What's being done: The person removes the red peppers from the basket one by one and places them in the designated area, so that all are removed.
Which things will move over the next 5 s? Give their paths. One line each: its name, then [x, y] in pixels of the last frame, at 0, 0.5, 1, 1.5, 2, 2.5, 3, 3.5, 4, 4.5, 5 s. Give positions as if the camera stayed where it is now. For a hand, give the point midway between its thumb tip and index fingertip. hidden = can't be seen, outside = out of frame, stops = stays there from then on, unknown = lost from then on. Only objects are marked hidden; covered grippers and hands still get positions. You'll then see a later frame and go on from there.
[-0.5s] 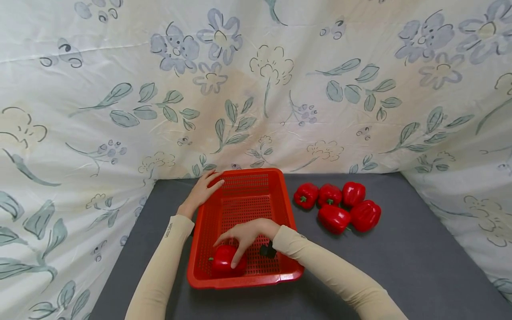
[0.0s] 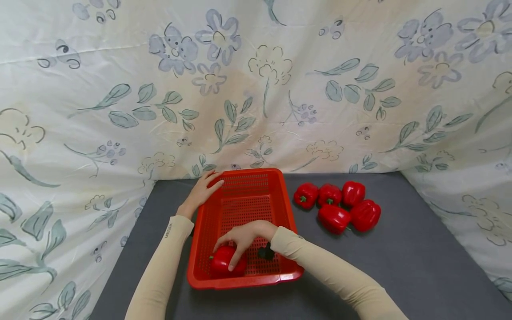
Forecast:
red bell pepper: [229, 260] [230, 252] [234, 244] [239, 236] [243, 229] [249, 224] [257, 217] [266, 210] [280, 204] [294, 201] [308, 203]
right hand: [224, 261] [226, 253] [231, 244] [237, 235] [244, 228] [249, 223] [259, 214] [269, 207] [285, 201] [299, 198] [312, 201]

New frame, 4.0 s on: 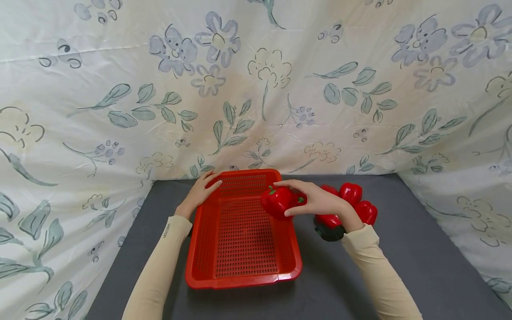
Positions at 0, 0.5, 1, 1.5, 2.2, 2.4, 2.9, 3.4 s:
red bell pepper: [278, 203] [292, 200] [306, 203] [309, 210] [305, 222] [301, 221] stops
right hand: [283, 201] [297, 197] [310, 201] [312, 208] [307, 218] [307, 220] [306, 220] [309, 213]

